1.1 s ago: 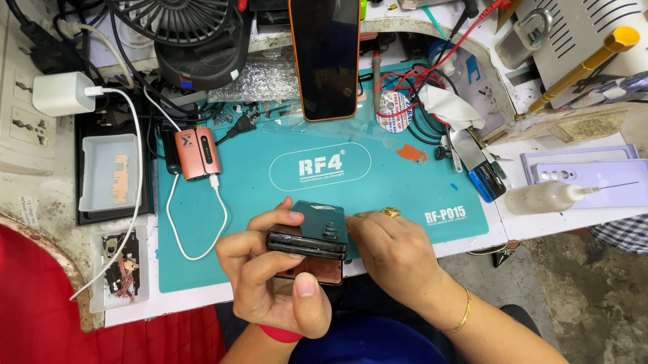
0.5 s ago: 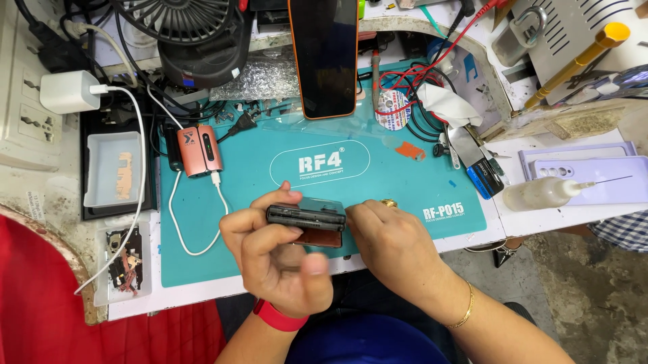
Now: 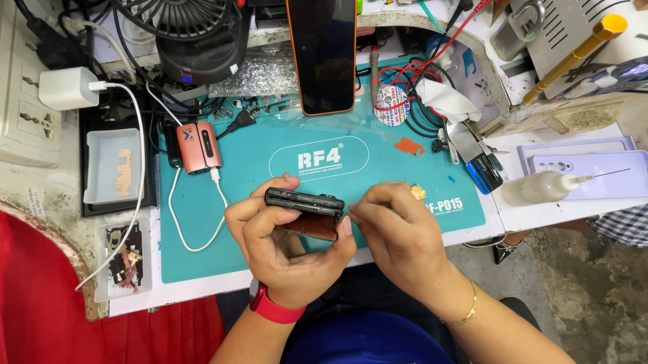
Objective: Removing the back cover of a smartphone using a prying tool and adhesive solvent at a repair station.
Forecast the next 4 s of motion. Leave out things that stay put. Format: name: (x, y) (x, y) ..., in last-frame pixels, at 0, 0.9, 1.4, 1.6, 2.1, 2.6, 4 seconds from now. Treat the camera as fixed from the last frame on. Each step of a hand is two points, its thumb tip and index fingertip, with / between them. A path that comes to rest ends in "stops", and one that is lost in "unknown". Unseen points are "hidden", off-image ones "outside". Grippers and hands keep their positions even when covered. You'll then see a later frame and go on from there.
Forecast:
dark green foldable smartphone: (305, 207) (320, 235) (325, 231) (326, 229) (312, 189) (296, 184) (298, 182)
left hand: (347, 222)/(292, 212) (353, 261)/(298, 255) (360, 249)/(313, 254) (363, 249)/(297, 253) (345, 206)/(290, 193) (291, 194)/(296, 186) (287, 199)/(282, 183)
right hand: (360, 212)/(356, 208) (376, 235)/(361, 228) (370, 237)/(350, 231) (363, 236)/(350, 229) (356, 227)/(342, 212) (443, 179)/(449, 158) (434, 158)/(446, 134)

